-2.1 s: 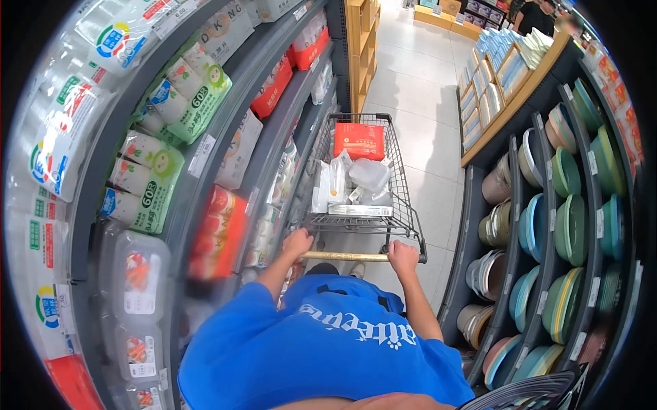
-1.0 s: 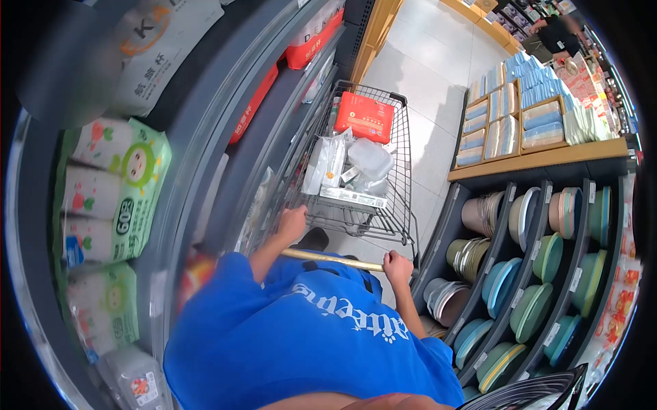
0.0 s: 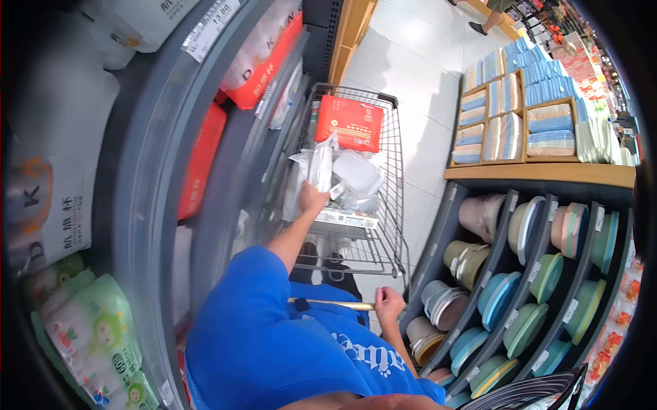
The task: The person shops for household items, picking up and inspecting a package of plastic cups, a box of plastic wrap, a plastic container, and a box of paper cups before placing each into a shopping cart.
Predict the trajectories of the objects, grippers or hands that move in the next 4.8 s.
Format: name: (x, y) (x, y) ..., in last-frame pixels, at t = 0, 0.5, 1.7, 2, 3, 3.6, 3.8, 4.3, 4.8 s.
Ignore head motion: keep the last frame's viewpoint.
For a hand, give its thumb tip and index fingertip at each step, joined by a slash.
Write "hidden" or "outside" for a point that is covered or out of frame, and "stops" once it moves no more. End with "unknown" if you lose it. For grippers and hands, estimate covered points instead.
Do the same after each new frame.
white DEKANG bag of plastic cups: (322, 164) (334, 152) (343, 161) (341, 164) (338, 163) (338, 163) (336, 165) (334, 169) (331, 175)
left hand: (329, 194)/(309, 185) (290, 233)/(296, 206) (223, 315)/(238, 248) (213, 310)/(241, 251) (203, 306)/(222, 244) (204, 283)/(223, 226) (203, 286)/(221, 228) (204, 278)/(222, 220) (203, 281)/(220, 219)
right hand: (379, 290)/(381, 294) (381, 236)/(365, 219) (410, 328)/(461, 300) (422, 329)/(434, 275) (424, 324)/(430, 274) (425, 316)/(432, 263) stops

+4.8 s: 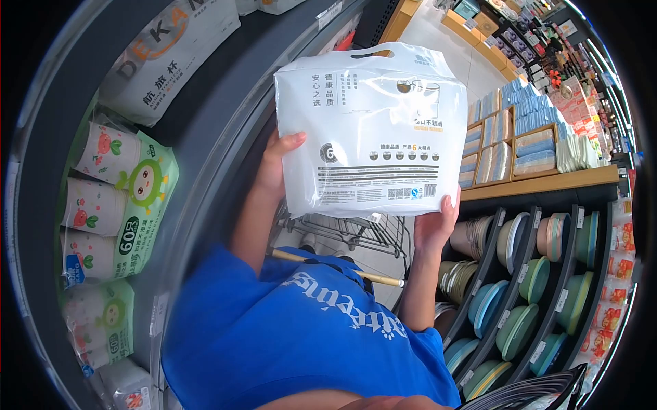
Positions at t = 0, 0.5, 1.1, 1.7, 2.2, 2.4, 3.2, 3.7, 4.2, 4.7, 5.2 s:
white DEKANG bag of plastic cups: (370, 133) (370, 135) (385, 140) (356, 39) (300, 33) (245, 32) (194, 59) (201, 44) stops
left hand: (300, 136)/(313, 114) (299, 132)/(311, 114) (352, 160)/(356, 139) (285, 120)/(277, 64) (241, 99)/(212, 53) (240, 99)/(188, 59) (227, 72)/(179, 57) (207, 87)/(165, 71) (321, 173)/(317, 166) (319, 209)/(311, 198) (325, 198)/(307, 185)
right hand: (449, 196)/(446, 173) (450, 196)/(447, 174) (348, 224)/(340, 225) (350, 226)/(350, 216) (357, 223)/(358, 215) (351, 224)/(351, 217) (354, 232)/(354, 227) (367, 262)/(372, 251) (374, 262)/(376, 264) (378, 258)/(378, 261) (380, 259)/(380, 261)

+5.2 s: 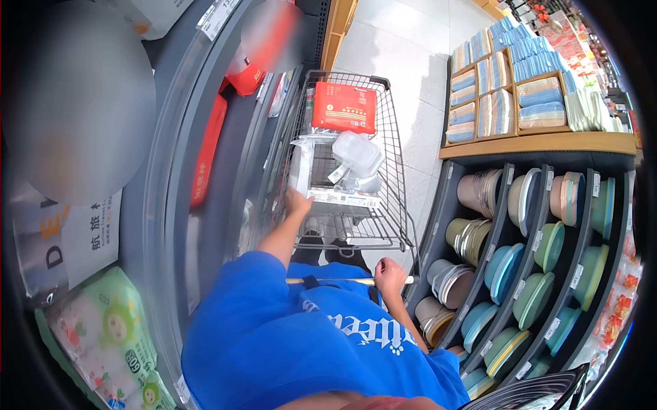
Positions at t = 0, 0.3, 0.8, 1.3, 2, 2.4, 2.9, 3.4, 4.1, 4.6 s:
white DEKANG bag of plastic cups: (301, 169) (303, 163) (319, 159) (404, 185) (398, 234) (431, 216) (411, 205) (406, 213) (393, 214) (402, 96)
left hand: (312, 198)/(290, 187) (311, 190)/(291, 183) (317, 187)/(301, 176) (333, 254)/(349, 205) (309, 256)/(334, 223) (307, 257)/(330, 226) (320, 245)/(317, 208) (327, 246)/(319, 202) (332, 247)/(329, 207) (328, 200)/(277, 176)
right hand: (381, 263)/(382, 264) (381, 263)/(382, 265) (376, 261)/(381, 258) (407, 284)/(408, 231) (418, 289)/(418, 290) (453, 273)/(476, 252) (437, 259)/(435, 226) (424, 286)/(437, 248) (427, 283)/(431, 240) (395, 258)/(392, 250)

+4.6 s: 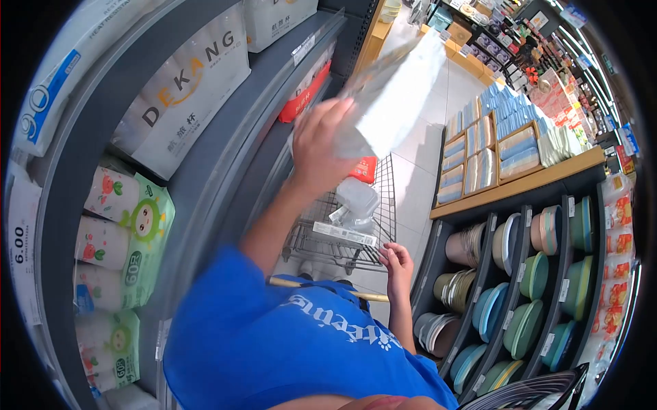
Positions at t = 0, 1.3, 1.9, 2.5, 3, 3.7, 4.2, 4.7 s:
white DEKANG bag of plastic cups: (392, 97) outside (422, 86) (409, 224) (398, 191) (382, 55) (319, 8) (300, 2)
left hand: (356, 141)/(349, 101) (318, 24)/(282, 2) (386, 131)/(362, 79) (376, 174)/(384, 160) (356, 205)/(363, 198) (350, 81)/(314, 31) (319, 34)/(284, 6) (303, 17)/(258, 9)
right hand: (389, 249)/(387, 245) (363, 266)/(367, 255) (422, 234)/(405, 225) (421, 236)/(396, 219) (436, 246)/(455, 229) (364, 300)/(369, 290) stops

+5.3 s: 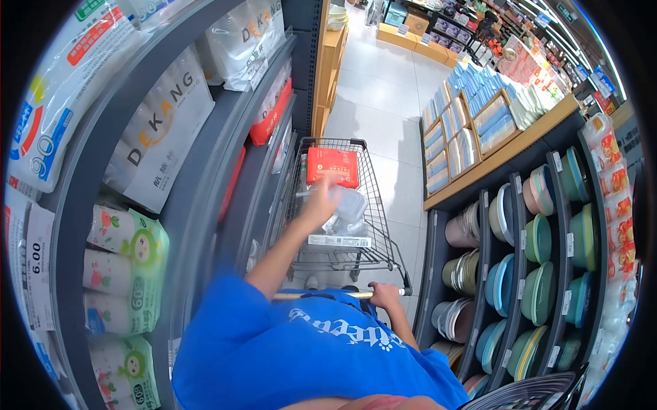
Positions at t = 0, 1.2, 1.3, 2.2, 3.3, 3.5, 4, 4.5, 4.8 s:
wire shopping cart: (339, 219) (336, 241) (337, 245) (341, 280) (310, 341) (309, 351) (312, 372) (311, 390) (307, 400)
left hand: (339, 195)/(333, 173) (314, 293)/(309, 284) (313, 297)/(308, 287) (304, 330)/(293, 328) (288, 390)/(280, 383) (287, 396)/(280, 399) (282, 408)/outside outside outside
right hand: (370, 297)/(370, 287) (373, 314)/(371, 309) (374, 316)/(373, 313) (366, 340)/(366, 336) (351, 391)/(351, 387) (348, 401)/(348, 396) outside outside outside

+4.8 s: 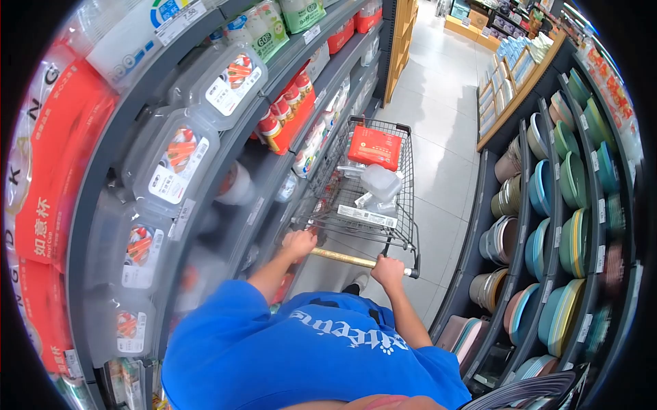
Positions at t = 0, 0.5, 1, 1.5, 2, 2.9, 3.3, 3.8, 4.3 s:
wire shopping cart: (368, 193) (349, 215) (333, 246) (326, 273) (321, 310) (284, 362) (272, 381) (278, 375) (286, 364)
clear plastic container: (381, 181) (381, 181) (381, 181) (381, 181) (381, 181) (381, 181) (381, 181) (306, 345) (293, 342)
left hand: (315, 238)/(308, 243) (307, 259)/(300, 263) (297, 291)/(291, 294) (283, 318)/(278, 318) (270, 345)/(265, 346) (250, 391)/(248, 389) (247, 407)/(244, 405) (236, 403)/(236, 404) (237, 405)/(236, 408)
right hand: (378, 266)/(380, 264) (372, 285)/(374, 282) (364, 318)/(365, 313) (339, 349)/(347, 342) (325, 375)/(329, 370) outside/(307, 405) outside (312, 364)/(327, 359) (293, 353)/(312, 347)

